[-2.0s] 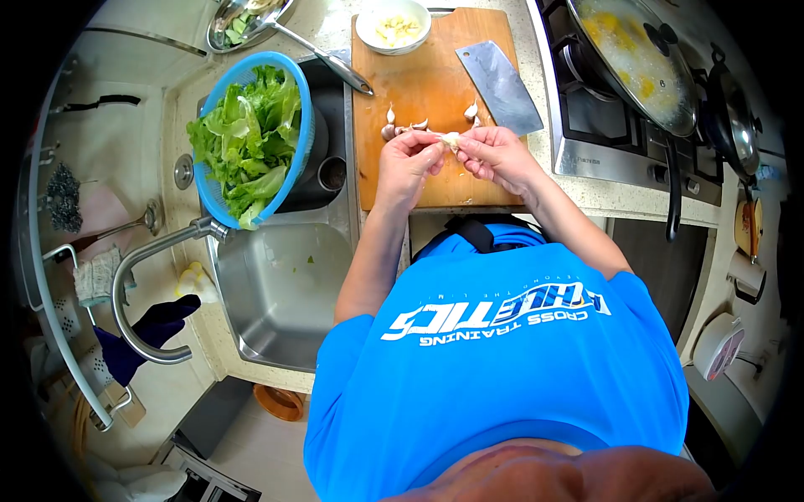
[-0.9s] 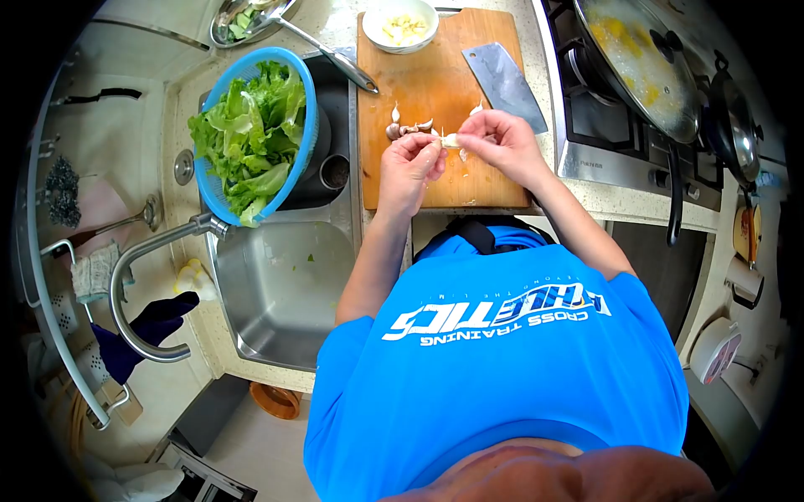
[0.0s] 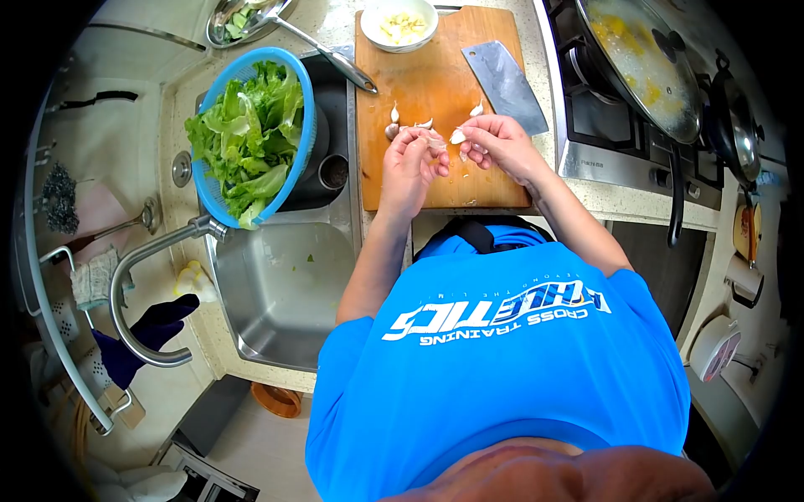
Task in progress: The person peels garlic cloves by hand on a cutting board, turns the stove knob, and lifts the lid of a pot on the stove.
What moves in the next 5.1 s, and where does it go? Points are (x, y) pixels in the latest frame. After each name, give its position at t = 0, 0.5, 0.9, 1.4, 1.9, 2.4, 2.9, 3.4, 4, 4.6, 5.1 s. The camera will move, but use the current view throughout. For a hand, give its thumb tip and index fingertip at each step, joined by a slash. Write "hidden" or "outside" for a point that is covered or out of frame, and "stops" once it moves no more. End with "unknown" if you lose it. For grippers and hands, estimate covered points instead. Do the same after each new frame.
garlic clove: (457, 137) (458, 140) (464, 136) (428, 24) hidden hidden hidden hidden hidden hidden hidden
garlic clove: (476, 110) (476, 110) (476, 110) (476, 110) (476, 113) (471, 117) (454, 120) (455, 129) (463, 140) stops
left hand: (427, 137)/(431, 134) (449, 147)/(451, 144) (438, 142)/(437, 142) (419, 144)/(419, 136) (443, 138)/(455, 142) (447, 130)/(456, 126) (449, 128)/(454, 122) (448, 135)/(454, 124) (456, 138)/(455, 135) (462, 145)/(461, 138) (451, 146)/(455, 144)
right hand: (464, 129)/(458, 139) (462, 129)/(453, 142) (460, 145)/(449, 134) (425, 28)/(417, 23) (488, 105)/(478, 100) (476, 110)/(483, 108) (468, 124)/(472, 116) (461, 137)/(467, 134) (465, 136)/(464, 148) (469, 130)/(465, 145) (465, 135)/(462, 150)

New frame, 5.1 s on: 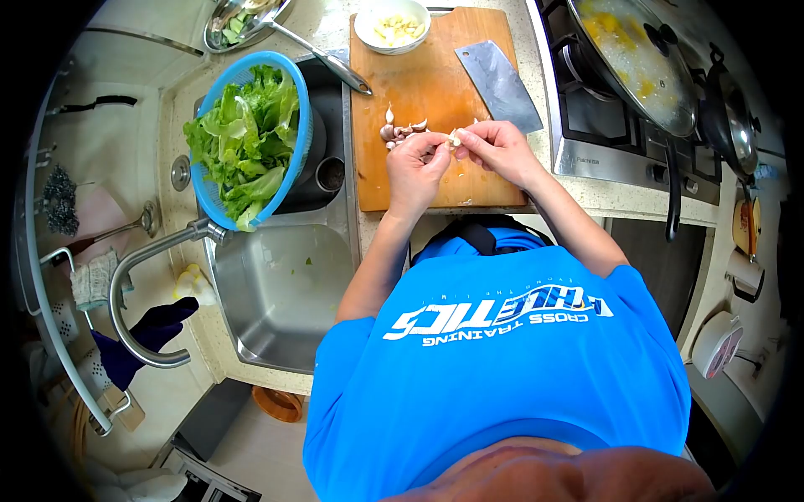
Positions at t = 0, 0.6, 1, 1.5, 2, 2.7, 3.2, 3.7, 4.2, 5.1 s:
garlic clove: (474, 126) (474, 126) (474, 126) (466, 118) (455, 131) (462, 138) (460, 143) (456, 144) (452, 143) (445, 142)
right hand: (459, 134)/(456, 149) (458, 141)/(447, 133) (442, 29)/(434, 22) (478, 124)/(479, 120) (461, 137)/(463, 137) (470, 142)/(469, 138) (467, 148)/(468, 143) (466, 149)/(461, 146) (460, 145)/(454, 146) (456, 140)/(447, 149)

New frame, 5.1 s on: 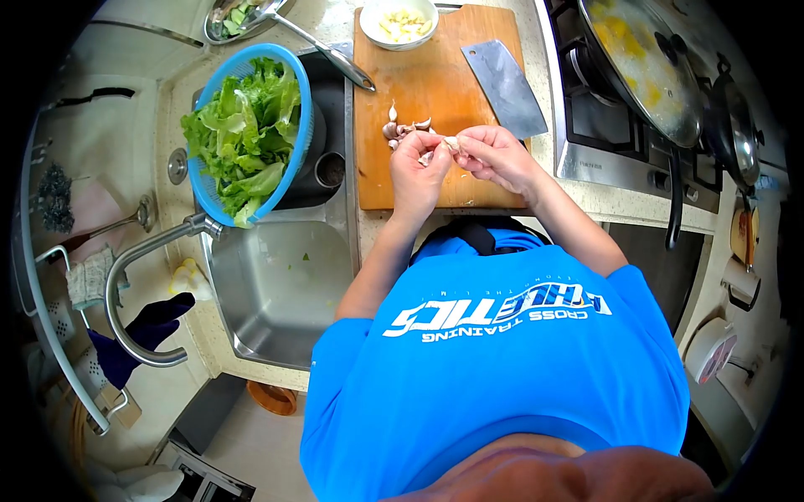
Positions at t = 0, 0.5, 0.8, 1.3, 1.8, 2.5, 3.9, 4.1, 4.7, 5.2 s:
garlic clove: (451, 143) (447, 133) (451, 128) (445, 137) (446, 139) (441, 134) (446, 127) (444, 133) stops
left hand: (446, 144)/(446, 142) (456, 152)/(448, 150) (466, 153)/(455, 149) (436, 135)/(437, 133) (438, 136)/(438, 138) (435, 136)/(437, 134) (453, 148)/(451, 140) (444, 139)/(439, 132) (431, 135)/(438, 127) (434, 136)/(443, 119)
right hand: (462, 141)/(452, 150) (453, 127)/(442, 139) (460, 119)/(446, 135) (452, 143)/(445, 146) (451, 150)/(448, 150) (445, 136)/(446, 140) (455, 129)/(443, 129) (453, 132)/(449, 131) (452, 141)/(452, 141) (457, 135)/(451, 136)

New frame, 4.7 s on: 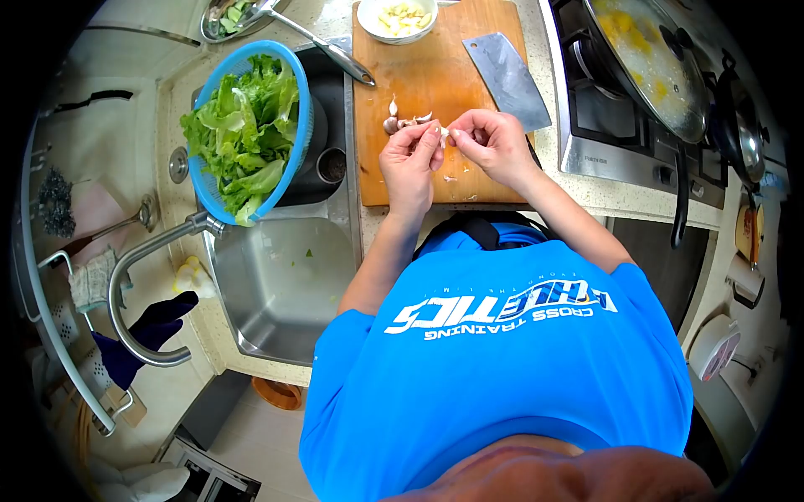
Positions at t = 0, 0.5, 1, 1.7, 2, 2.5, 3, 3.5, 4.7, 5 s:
garlic clove: (443, 132) (446, 130) (450, 121) (427, 99) hidden hidden hidden hidden hidden hidden
bunch of garlic skins: hidden hidden hidden (468, 143) (464, 146) (463, 149) (501, 161) (466, 168) hidden hidden
left hand: (432, 130)/(439, 122) (435, 131)/(444, 113) (437, 129)/(449, 114) (409, 99)/(429, 99) (387, 27)/(385, 21) (451, 191)/(442, 168) (449, 167)/(446, 162) (446, 167)/(443, 162) (307, 301)/(292, 289) (299, 301)/(296, 299)
right hand: (453, 135)/(454, 136) (458, 129)/(452, 131) (473, 124)/(467, 126) (477, 138)/(476, 142) (479, 142)/(478, 146) (470, 151)/(472, 147) (490, 144)/(475, 141) (461, 148)/(448, 154) (320, 240)/(321, 238) (326, 254)/(321, 252)

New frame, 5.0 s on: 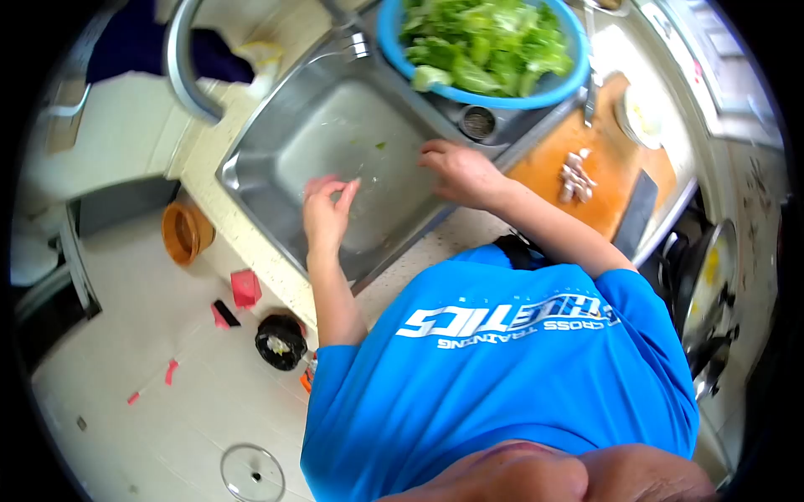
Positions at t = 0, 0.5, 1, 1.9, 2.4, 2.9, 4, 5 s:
steel cleaver with black handle: (636, 216) (636, 216) (633, 223) (623, 246) (641, 241) (608, 240) (600, 258) (612, 262)
left hand: (349, 187)/(344, 183) (566, 169)/(568, 159) (595, 175)/(599, 168) (598, 211)/(608, 206) (603, 221)/(607, 215) (602, 219)/(603, 214) (620, 191)/(620, 190) (574, 163)/(592, 159)
right hand: (436, 180)/(433, 175) (603, 215)/(602, 209) (613, 256)/(625, 260) (604, 290)/(607, 289) (618, 292)/(623, 292) (595, 285)/(600, 294) (587, 304)/(592, 307) (593, 305)/(588, 309)

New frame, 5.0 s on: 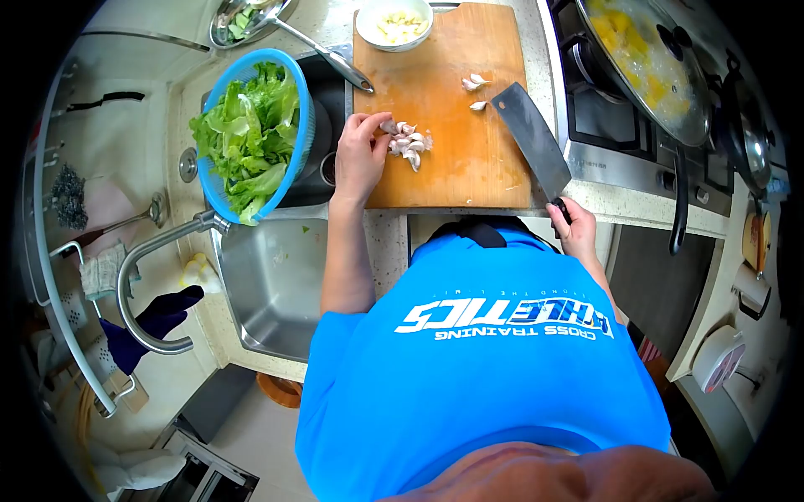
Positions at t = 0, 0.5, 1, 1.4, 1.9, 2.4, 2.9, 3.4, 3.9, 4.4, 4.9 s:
steel cleaver with black handle: (535, 146) (534, 145) (525, 150) (523, 112) (530, 154) (511, 167) (543, 145) (531, 153) (524, 122) (516, 164) (547, 141)
purplish garlic clove: (388, 127) hidden hidden hidden (464, 88) stops
garlic clove: hidden hidden hidden hidden hidden hidden hidden hidden (481, 134) (478, 125) (475, 117)
left hand: (383, 136)/(389, 116) (408, 125)/(411, 119) (427, 126)/(430, 123) (472, 133)/(469, 126) (424, 142)/(423, 137) (419, 138)/(416, 134) (469, 106)/(466, 103) (411, 138)/(406, 134) (480, 135)/(474, 130) (397, 128)/(391, 128) (483, 117)/(479, 112)
right hand: (547, 206)/(550, 212) (547, 207)/(551, 213) (546, 206)/(561, 198) (545, 168)/(559, 162) (544, 219)/(556, 208) (543, 217)/(554, 206) (555, 206)/(561, 211) (548, 213)/(555, 211) (545, 180)/(561, 173) (543, 217)/(556, 210) (558, 202)/(563, 208)

